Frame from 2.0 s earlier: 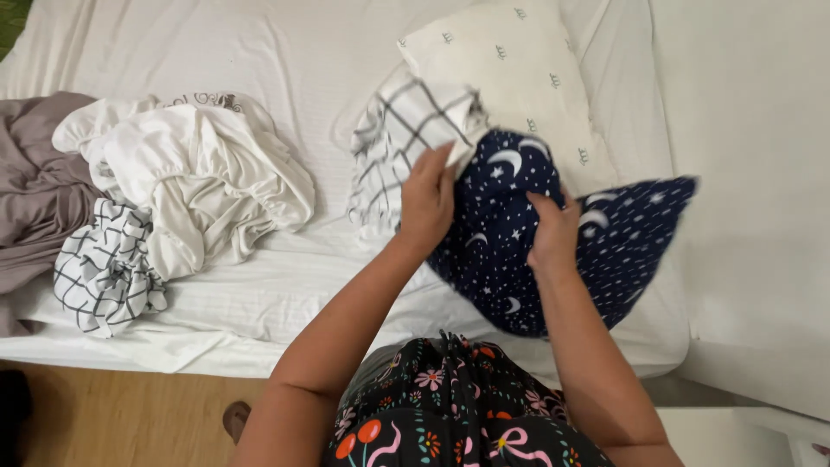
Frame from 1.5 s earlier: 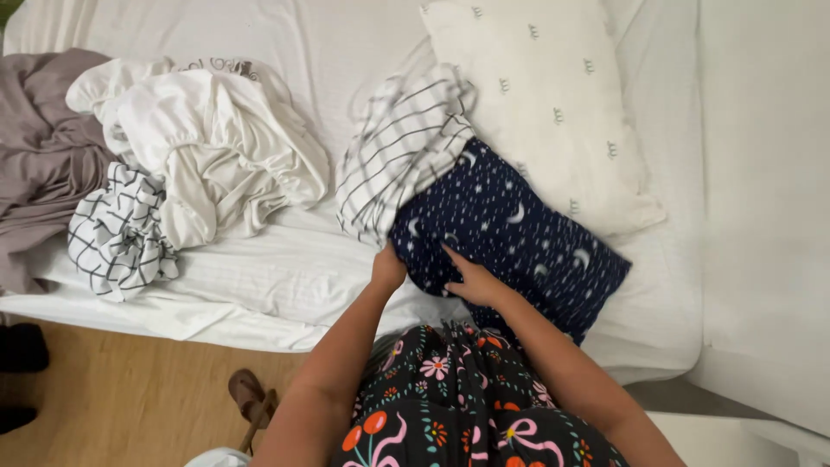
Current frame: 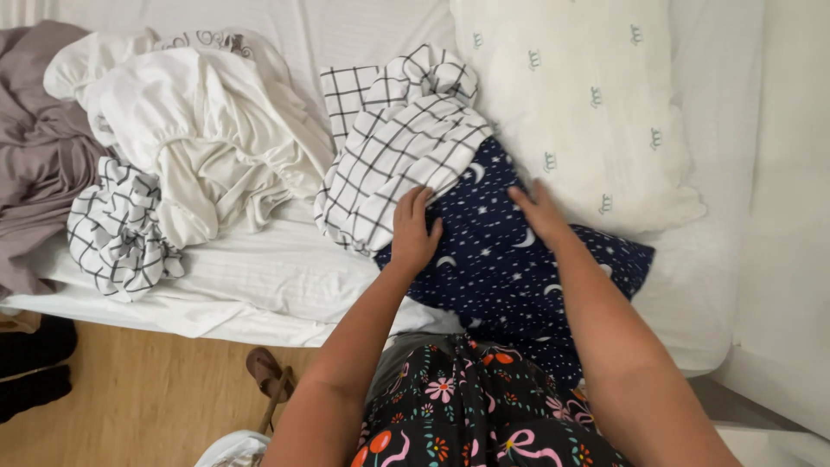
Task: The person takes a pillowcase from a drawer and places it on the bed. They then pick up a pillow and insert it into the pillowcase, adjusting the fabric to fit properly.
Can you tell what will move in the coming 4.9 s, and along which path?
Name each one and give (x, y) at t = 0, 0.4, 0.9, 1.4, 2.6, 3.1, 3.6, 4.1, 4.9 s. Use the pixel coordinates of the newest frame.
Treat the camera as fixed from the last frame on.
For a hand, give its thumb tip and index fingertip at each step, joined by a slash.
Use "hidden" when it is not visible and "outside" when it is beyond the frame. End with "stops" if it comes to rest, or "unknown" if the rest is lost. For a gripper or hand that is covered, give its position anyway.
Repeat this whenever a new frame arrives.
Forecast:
navy pillow with moon and star print: (493, 246) (485, 259) (496, 265) (482, 267) (504, 222) (531, 217) (528, 263) (517, 283) (478, 262)
white pillowcase with black grid: (396, 149) (401, 153) (414, 159) (408, 160) (421, 136) (434, 147) (421, 145) (412, 172) (398, 153)
left hand: (436, 217)/(428, 186) (446, 169)/(456, 136) (483, 230)/(488, 217) (410, 229)/(402, 200) (394, 218)/(393, 213) (426, 237)/(422, 236) (423, 194)/(409, 179) (498, 234)/(510, 215) (380, 208)/(384, 191)
right hand: (514, 187)/(543, 177) (478, 249)/(477, 216) (472, 241)/(479, 214) (490, 234)/(488, 210) (431, 262)/(428, 232) (481, 246)/(488, 207) (527, 205)/(522, 178) (533, 203)/(559, 163) (499, 189)/(499, 183)

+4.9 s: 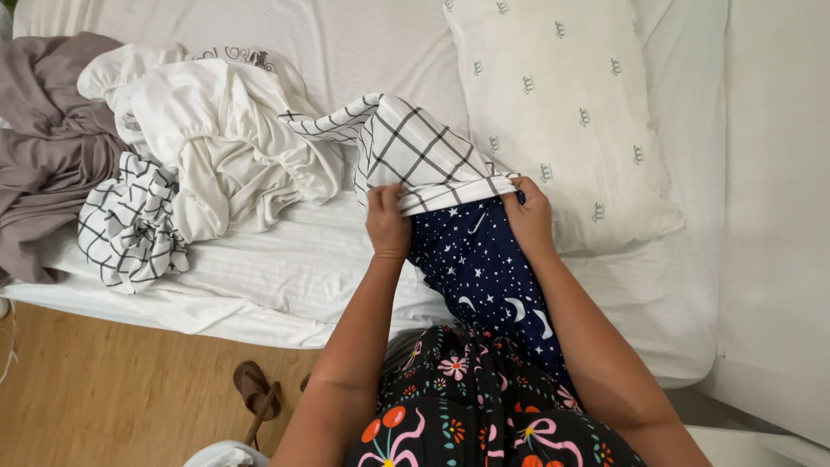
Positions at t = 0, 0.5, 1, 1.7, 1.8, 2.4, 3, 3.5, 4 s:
navy pillow with moon and star print: (482, 257) (541, 223) (537, 224) (573, 231) (569, 230) (570, 240) (523, 230) (558, 254) (533, 249)
white pillowcase with black grid: (412, 153) (477, 96) (474, 103) (511, 105) (513, 109) (501, 137) (489, 98) (518, 105) (480, 98)
left hand: (393, 206)/(397, 189) (418, 203)/(418, 182) (469, 198)/(473, 184) (538, 199)/(542, 181) (519, 208)/(526, 185) (460, 229)/(461, 219) (429, 157)/(421, 123) (479, 190)/(491, 161) (526, 180)/(538, 155)
right hand: (504, 188)/(504, 183) (606, 151)/(607, 147) (602, 197)/(621, 181) (578, 144)/(578, 127) (594, 167)/(595, 150) (497, 267)/(525, 210) (572, 158)/(571, 128) (589, 210)/(600, 189) (585, 226)/(593, 213)

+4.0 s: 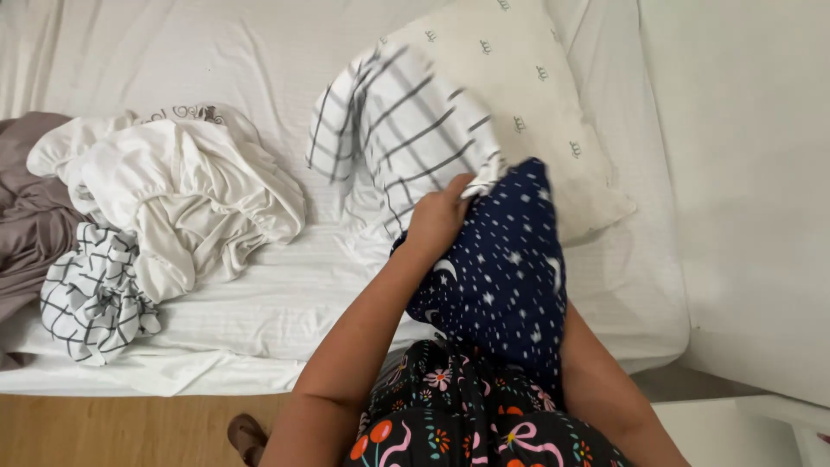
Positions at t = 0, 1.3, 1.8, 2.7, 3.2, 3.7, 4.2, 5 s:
navy pillow with moon and star print: (493, 259) (514, 260) (535, 257) (527, 257) (522, 250) (479, 235) (475, 227) (471, 209)
white pillowcase with black grid: (409, 130) (411, 191) (436, 186) (453, 170) (435, 155) (370, 201) (371, 200) (358, 200)
left hand: (466, 198)/(472, 174) (362, 182)/(350, 167) (327, 121)/(330, 103) (451, 243)/(455, 233) (514, 213)/(507, 205) (427, 255)/(423, 237) (417, 283)/(399, 273) (395, 244)/(367, 246)
right hand: (541, 228)/(548, 213) (462, 243)/(442, 236) (487, 247)/(475, 246) (487, 284)/(502, 224) (528, 200)/(525, 163) (494, 207)/(507, 181) (470, 304)/(466, 269) (465, 217)/(457, 189)

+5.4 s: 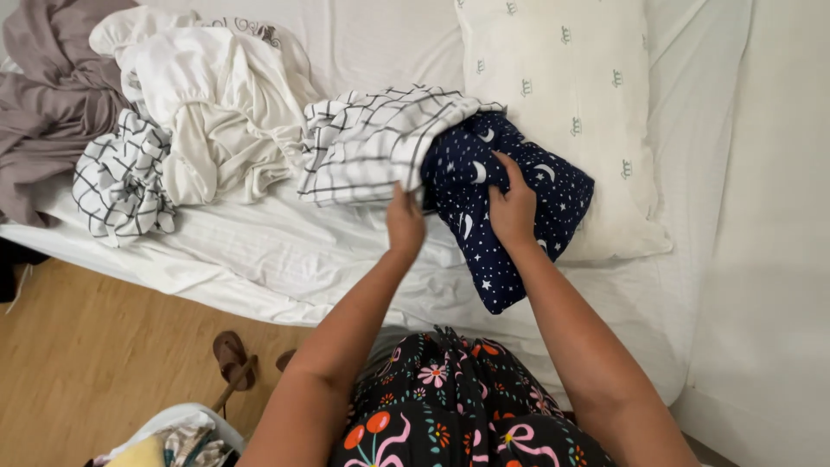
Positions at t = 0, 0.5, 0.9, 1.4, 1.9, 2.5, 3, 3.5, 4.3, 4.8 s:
navy pillow with moon and star print: (486, 188) (480, 253) (517, 232) (541, 185) (532, 165) (543, 133) (553, 117) (523, 140) (403, 135) (313, 84)
white pillowcase with black grid: (383, 143) (357, 150) (403, 120) (440, 102) (435, 95) (428, 90) (402, 97) (363, 157) (333, 220) (339, 197)
left hand: (415, 195)/(410, 185) (471, 173)/(468, 152) (560, 147)/(565, 107) (462, 204)/(457, 178) (439, 174)/(435, 175) (439, 158)/(442, 153) (457, 116)/(458, 111) (484, 209)/(454, 112) (301, 142)/(290, 138) (192, 108)/(163, 82)
right hand: (495, 187)/(497, 153) (468, 193)/(470, 178) (561, 169)/(562, 159) (566, 258)/(565, 240) (542, 215)/(524, 211) (569, 182)/(551, 168) (578, 147)/(556, 133) (531, 151)/(508, 144) (478, 187)/(482, 182) (470, 118)/(466, 121)

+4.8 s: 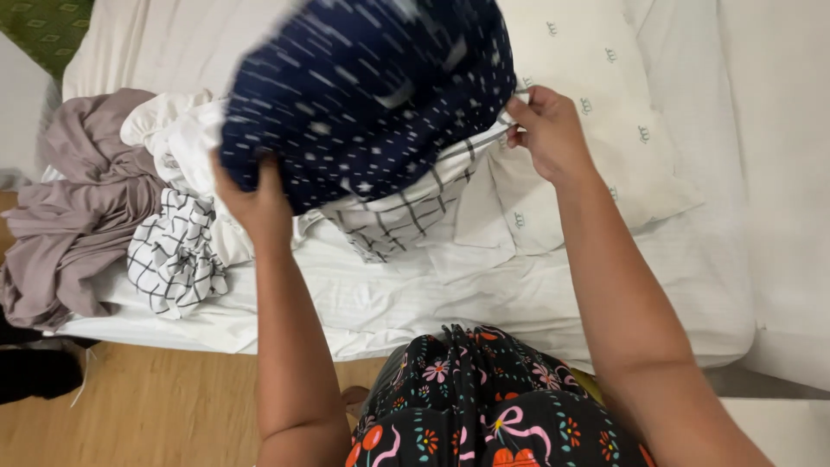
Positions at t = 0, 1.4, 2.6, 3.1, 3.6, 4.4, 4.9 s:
navy pillow with moon and star print: (370, 110) (475, 117) (498, 92) (491, 89) (498, 95) (649, 186) (672, 204)
white pillowcase with black grid: (409, 208) (530, 209) (529, 197) (504, 181) (524, 197) (519, 176) (552, 205)
left hand: (273, 155)/(245, 138) (360, 125)/(362, 111) (368, 119)/(371, 108) (295, 42)/(305, 22) (311, 59)/(329, 47) (599, 173)/(609, 176) (494, 174)/(486, 163)
right hand: (509, 110)/(505, 114) (627, 53)/(613, 59) (706, 69)/(695, 57) (714, 23)/(702, 10) (720, 36)/(711, 18) (793, 155)/(720, 136) (728, 167)/(699, 145)

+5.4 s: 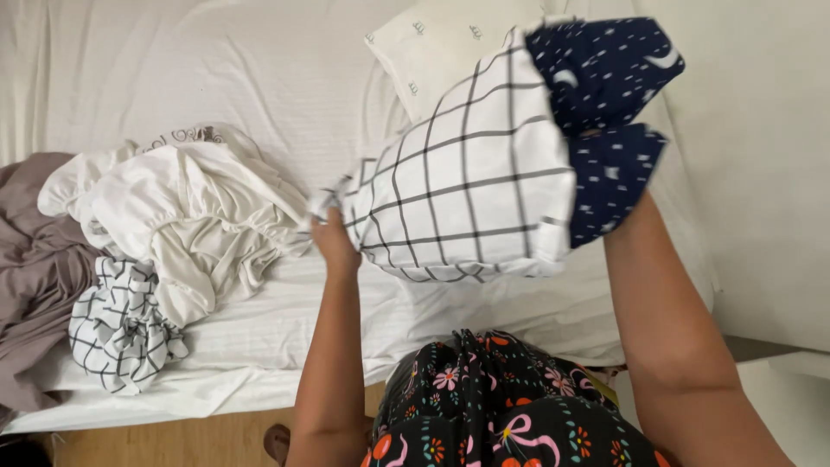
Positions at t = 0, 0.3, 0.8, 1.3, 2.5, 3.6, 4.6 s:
navy pillow with moon and star print: (564, 143) (462, 140) (471, 195) (483, 198) (470, 201) (447, 187) (360, 212)
white pillowcase with black grid: (454, 182) (404, 144) (431, 205) (445, 203) (441, 206) (409, 206) (347, 265)
left hand: (334, 210)/(331, 202) (325, 241)/(286, 245) (448, 284)/(408, 251) (475, 266)/(474, 213) (468, 255)/(464, 224) (435, 165)/(438, 152) (190, 158)/(233, 139)
right hand: (608, 125)/(604, 97) (611, 137)/(609, 112) (549, 168)/(542, 159) (563, 153)/(560, 150) (551, 215)/(553, 208) (525, 203)/(540, 167) (494, 226)/(478, 219)

